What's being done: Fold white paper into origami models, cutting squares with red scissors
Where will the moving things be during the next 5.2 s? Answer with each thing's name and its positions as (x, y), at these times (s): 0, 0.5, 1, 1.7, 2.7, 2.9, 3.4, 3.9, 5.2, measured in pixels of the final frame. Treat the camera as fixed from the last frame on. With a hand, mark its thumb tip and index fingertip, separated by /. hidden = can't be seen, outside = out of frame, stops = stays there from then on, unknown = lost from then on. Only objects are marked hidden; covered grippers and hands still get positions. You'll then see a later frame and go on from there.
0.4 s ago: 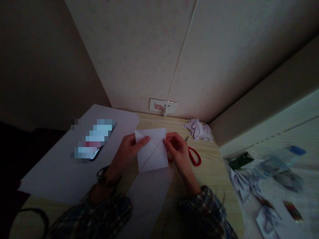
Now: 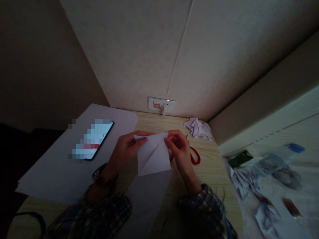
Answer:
white folded origami paper: (154, 153) (152, 148) (154, 146) (151, 136) (157, 134) (162, 137) (162, 143) (160, 151) (160, 150)
left hand: (149, 138)/(150, 137) (156, 146)/(153, 134) (156, 148)/(154, 142) (147, 135)/(141, 123) (152, 140)/(155, 135) (153, 143)/(158, 139) (153, 142)/(156, 143) (155, 145)/(158, 145) (146, 140)/(146, 137)
right hand: (165, 138)/(167, 136) (163, 139)/(164, 136) (167, 137)/(168, 136) (165, 137)/(168, 138) (159, 139)/(158, 141) (159, 140)/(159, 141) (162, 143)/(173, 123) (163, 143)/(161, 145) (175, 145)/(163, 143)

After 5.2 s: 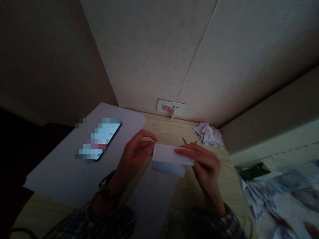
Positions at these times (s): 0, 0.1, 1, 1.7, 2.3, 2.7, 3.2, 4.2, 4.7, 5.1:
white folded origami paper: (170, 158) (170, 157) (168, 152) (167, 156) (166, 157) (165, 156) (162, 155) (159, 144) (163, 150) (164, 152)
left hand: (155, 145)/(156, 143) (155, 143)/(157, 140) (161, 147)/(161, 147) (160, 149)/(160, 150) (161, 148)/(159, 150) (159, 146)/(158, 150) (155, 144)/(155, 148) (149, 139)/(149, 142) (159, 147)/(162, 148) (160, 150)/(163, 150)
right hand: (187, 154)/(174, 151) (189, 155)/(175, 151) (173, 150)/(172, 151) (174, 151)/(174, 154) (174, 151)/(173, 158) (174, 150)/(171, 154) (173, 150)/(172, 154) (185, 143)/(185, 142) (171, 149)/(170, 154) (169, 151)/(167, 154)

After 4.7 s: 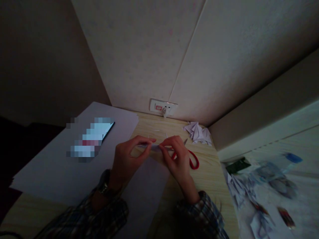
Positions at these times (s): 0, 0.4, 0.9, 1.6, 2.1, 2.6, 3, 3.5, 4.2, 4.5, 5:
white folded origami paper: (155, 147) (155, 148) (154, 135) (156, 139) (155, 146) (155, 146) (157, 146) (153, 144) (152, 143) (159, 142) (157, 141)
left hand: (150, 144)/(153, 145) (152, 147)/(155, 147) (141, 144)/(147, 141) (154, 142)/(149, 135) (158, 148)/(154, 142) (156, 146)/(153, 141) (157, 147)/(154, 141) (151, 141)/(146, 127) (146, 136)/(145, 126) (146, 138)/(151, 134) (149, 140)/(148, 133)
right hand: (161, 146)/(161, 150) (159, 147)/(158, 151) (180, 136)/(176, 143) (166, 141)/(165, 139) (168, 139)/(169, 144) (172, 137)/(163, 138) (174, 138)/(158, 140) (169, 147)/(167, 136) (168, 145)/(163, 144) (171, 140)/(171, 144) (167, 143)/(170, 135)

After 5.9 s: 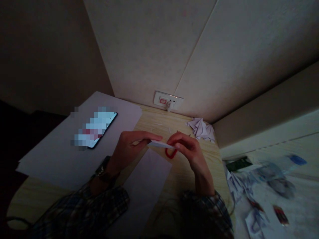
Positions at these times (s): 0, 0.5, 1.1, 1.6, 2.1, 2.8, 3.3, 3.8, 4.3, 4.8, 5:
white folded origami paper: (160, 144) (162, 145) (162, 149) (162, 152) (162, 151) (162, 152) (161, 150) (159, 151) (154, 160) (164, 149) (165, 149)
left hand: (151, 138)/(161, 140) (156, 141)/(166, 145) (160, 146)/(164, 151) (158, 146)/(163, 148) (161, 145)/(163, 147) (161, 145)/(161, 148) (157, 142)/(160, 144) (156, 137)/(156, 139) (159, 140)/(159, 133) (159, 135)/(159, 137) (159, 140)/(155, 138)
right hand: (173, 143)/(170, 145) (164, 146)/(164, 145) (163, 148)/(163, 151) (164, 146)/(166, 152) (165, 146)/(169, 153) (164, 146)/(168, 152) (166, 145)/(167, 150) (167, 147)/(169, 153) (171, 145)/(164, 142) (174, 139)/(170, 141) (173, 139)/(169, 137)

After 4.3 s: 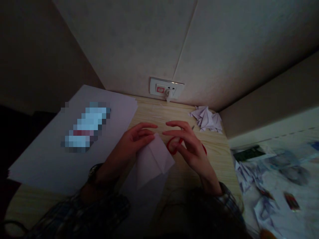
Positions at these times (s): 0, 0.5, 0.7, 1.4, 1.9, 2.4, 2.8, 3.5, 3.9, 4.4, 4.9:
white folded origami paper: (153, 160) (164, 147) (165, 146) (163, 144) (163, 141) (163, 141) (163, 142) (162, 144) (162, 144) (160, 149) (158, 149)
left hand: (157, 137)/(157, 129) (156, 131)/(156, 133) (157, 136)/(152, 135) (155, 137)/(151, 130) (157, 137)/(152, 129) (155, 136)/(151, 131) (155, 136)/(150, 134) (155, 136)/(155, 139) (156, 137)/(159, 136) (156, 136)/(157, 139) (155, 137)/(157, 140)
right hand: (171, 142)/(162, 140) (174, 134)/(171, 137) (173, 134)/(168, 132) (170, 135)/(172, 143) (173, 133)/(174, 140) (174, 134)/(173, 139) (174, 133)/(173, 140) (173, 134)/(172, 142) (171, 135)/(171, 143) (169, 137)/(171, 146) (166, 138)/(167, 145)

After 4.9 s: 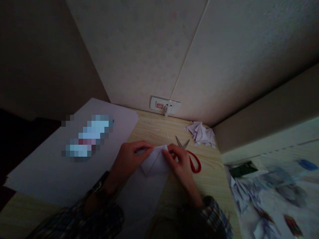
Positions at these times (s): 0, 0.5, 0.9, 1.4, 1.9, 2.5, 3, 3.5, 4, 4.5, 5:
white folded origami paper: (155, 161) (156, 163) (155, 165) (155, 167) (154, 167) (154, 169) (156, 168) (157, 167) (156, 170) (165, 162) (152, 174)
left hand: (153, 149)/(154, 151) (154, 150)/(156, 152) (157, 152)/(157, 156) (157, 153)/(158, 155) (156, 154)/(157, 156) (156, 154)/(157, 157) (156, 154)/(156, 158) (156, 153)/(157, 158) (156, 156)/(157, 160) (146, 146)/(147, 151) (156, 154)/(157, 157)
right hand: (163, 150)/(163, 157) (163, 151)/(161, 153) (162, 151)/(161, 155) (160, 152)/(160, 159) (161, 154)/(161, 158) (162, 152)/(163, 160) (165, 151)/(166, 161) (167, 150)/(169, 160) (163, 153)/(165, 162) (179, 147)/(180, 155) (161, 154)/(163, 162)

